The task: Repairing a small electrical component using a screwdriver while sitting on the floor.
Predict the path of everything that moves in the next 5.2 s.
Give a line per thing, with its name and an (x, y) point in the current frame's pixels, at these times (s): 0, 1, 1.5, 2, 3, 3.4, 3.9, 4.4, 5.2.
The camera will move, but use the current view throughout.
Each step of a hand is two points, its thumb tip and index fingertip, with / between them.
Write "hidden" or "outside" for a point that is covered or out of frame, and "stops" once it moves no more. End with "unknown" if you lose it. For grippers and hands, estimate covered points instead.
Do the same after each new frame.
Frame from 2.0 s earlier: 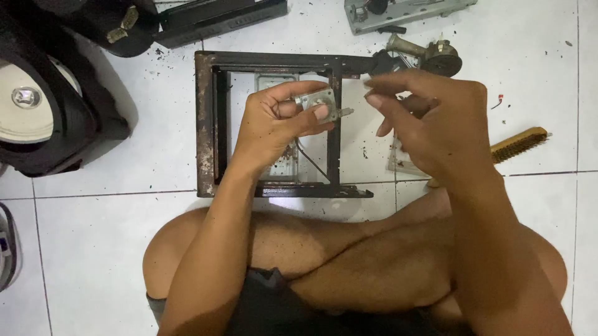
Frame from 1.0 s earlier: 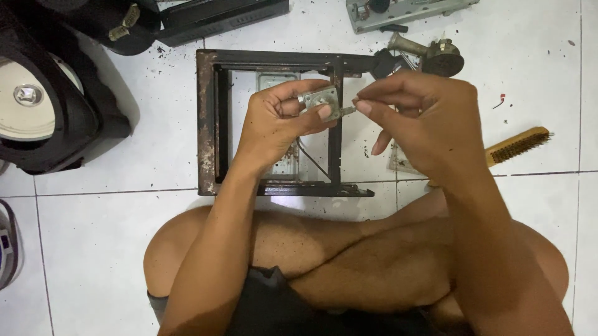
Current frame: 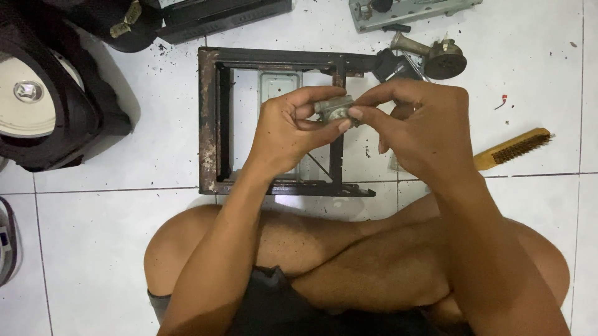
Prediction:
small square metal gas valve: (335, 109) (331, 101) (332, 100) (330, 102) (328, 100) (332, 101) (324, 96) (317, 92) (307, 82)
green-handled screwdriver: hidden hidden hidden hidden hidden (441, 148) (441, 148) (392, 151) (371, 113)
small metal screw: (349, 108) (350, 98) (352, 97) (349, 98) (347, 96) (352, 96) (348, 96) (341, 92) (328, 80)
left hand: (344, 131)/(339, 93) (343, 122)/(331, 81) (344, 121)/(332, 79) (343, 120)/(330, 81) (346, 110)/(332, 78) (345, 112)/(333, 81) (343, 108)/(327, 74) (333, 103)/(318, 69) (321, 100)/(301, 63)
right hand: (355, 115)/(361, 109) (355, 107)/(356, 108) (358, 104)/(359, 104) (354, 108)/(359, 101) (353, 105)/(355, 94) (354, 103)/(358, 102) (370, 144)/(360, 174) (384, 167)/(388, 143) (369, 132)/(356, 94)

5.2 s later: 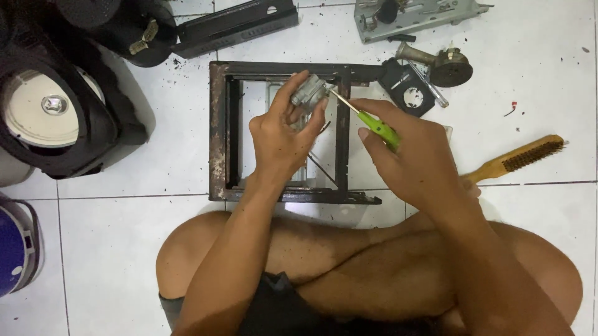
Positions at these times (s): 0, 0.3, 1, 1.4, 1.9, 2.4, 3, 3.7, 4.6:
right hand: (368, 138)/(356, 102) (366, 137)/(354, 103) (366, 133)/(371, 122) (373, 123)/(373, 126) (363, 128)/(375, 118) (362, 135)/(377, 118) (373, 117)/(374, 125) (375, 121)/(374, 118) (361, 132)/(348, 108)

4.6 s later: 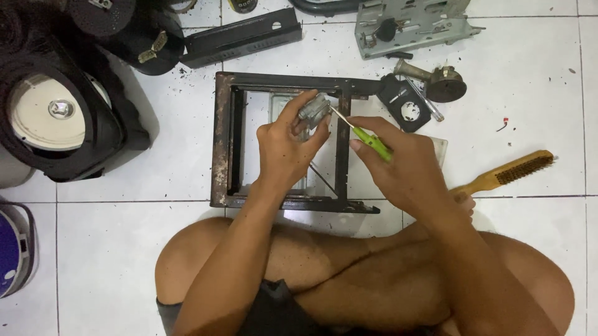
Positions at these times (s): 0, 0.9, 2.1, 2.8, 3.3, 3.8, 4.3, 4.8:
small square metal gas valve: (314, 110) (315, 115) (336, 115) (345, 126) (332, 120) (334, 124) (332, 121) (332, 119)
green-handled screwdriver: (364, 136) (363, 139) (383, 127) (389, 124) (377, 135) (378, 141) (383, 130) (372, 131)
left hand: (329, 118)/(316, 91) (330, 126)/(318, 96) (337, 118)/(333, 97) (348, 134)/(342, 115) (343, 123)/(334, 104) (338, 131)/(335, 112) (338, 129)/(331, 105) (343, 123)/(335, 102)
right hand: (362, 145)/(350, 122) (357, 145)/(350, 123) (353, 131)/(357, 121) (364, 127)/(362, 125) (349, 135)/(350, 117) (350, 134)/(350, 127) (351, 138)/(355, 121) (348, 130)/(346, 116)

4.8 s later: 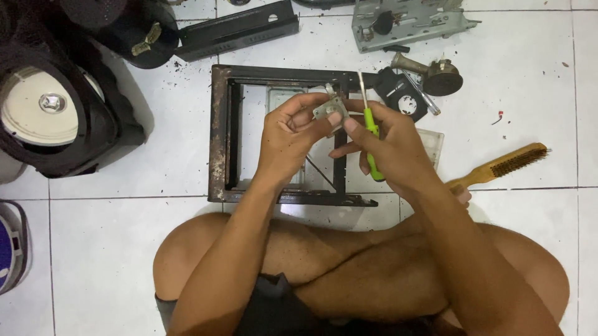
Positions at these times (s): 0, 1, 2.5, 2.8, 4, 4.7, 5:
small square metal gas valve: (330, 113) (326, 113) (370, 145) (371, 145) (348, 125) (326, 112) (322, 113)
green-handled screwdriver: (370, 124) (370, 123) (459, 162) (457, 162) hidden hidden hidden
left hand: (341, 117)/(333, 95) (338, 115)/(341, 101) (382, 149)/(377, 135) (383, 148)/(379, 134) (360, 130)/(359, 115) (333, 117)/(332, 102) (331, 117)/(334, 105)
right hand: (347, 124)/(343, 109) (343, 122)/(341, 108) (471, 161)/(465, 161) (469, 159)/(467, 161) (426, 137)/(412, 121) (381, 105)/(368, 138) (366, 121)/(367, 127)

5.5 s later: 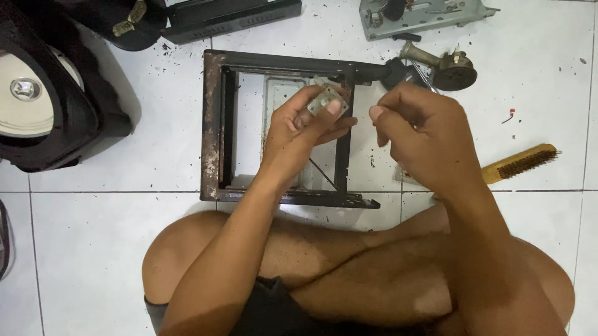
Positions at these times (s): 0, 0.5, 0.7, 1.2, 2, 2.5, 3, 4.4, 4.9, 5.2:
small square metal gas valve: (327, 104) (319, 101) (314, 99) (313, 95) (312, 94) (313, 97) (311, 96) (324, 104) stops
green-handled screwdriver: hidden (406, 171) (408, 174) (440, 176) (385, 152) (363, 142) hidden (400, 174) stops
small metal screw: hidden hidden hidden hidden hidden hidden (369, 117) (351, 105) stops
left hand: (335, 109)/(340, 94) (329, 106)/(336, 91) (321, 104)/(330, 86) (320, 99)/(324, 80) (318, 98)/(323, 80) (320, 99)/(325, 82) (318, 101)/(323, 82) (334, 114)/(337, 89) (332, 105)/(336, 86) (333, 104)/(337, 86)
right hand: (378, 117)/(378, 126) (379, 121)/(392, 131) (378, 125)/(393, 133) (408, 106)/(409, 101) (380, 150)/(389, 152) (374, 150)/(371, 151) (378, 131)/(370, 120) (360, 114)/(358, 107) (358, 107)/(354, 93) (361, 106)/(356, 95)

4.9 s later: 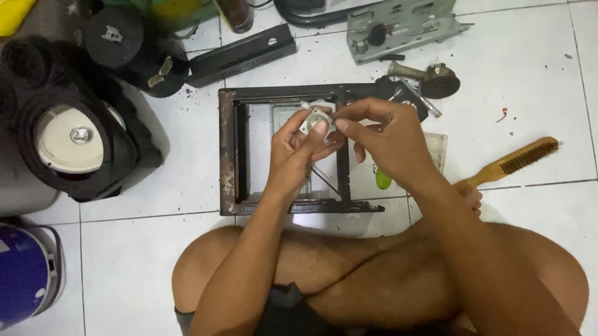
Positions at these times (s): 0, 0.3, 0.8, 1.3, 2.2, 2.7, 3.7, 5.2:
small square metal gas valve: (318, 124) (317, 124) (320, 126) (320, 125) (322, 129) (323, 129) (324, 129) (327, 137)
left hand: (321, 125)/(325, 110) (322, 124)/(325, 110) (328, 123)/(329, 110) (329, 124)/(329, 109) (339, 132)/(333, 114) (336, 135)/(330, 117) (339, 136)/(334, 116) (343, 142)/(336, 122)
right hand: (341, 124)/(338, 113) (343, 123)/(339, 114) (341, 130)/(340, 119) (341, 129)/(337, 119) (342, 131)/(341, 131) (343, 132)/(345, 126) (344, 132)/(343, 127) (351, 133)/(348, 133)

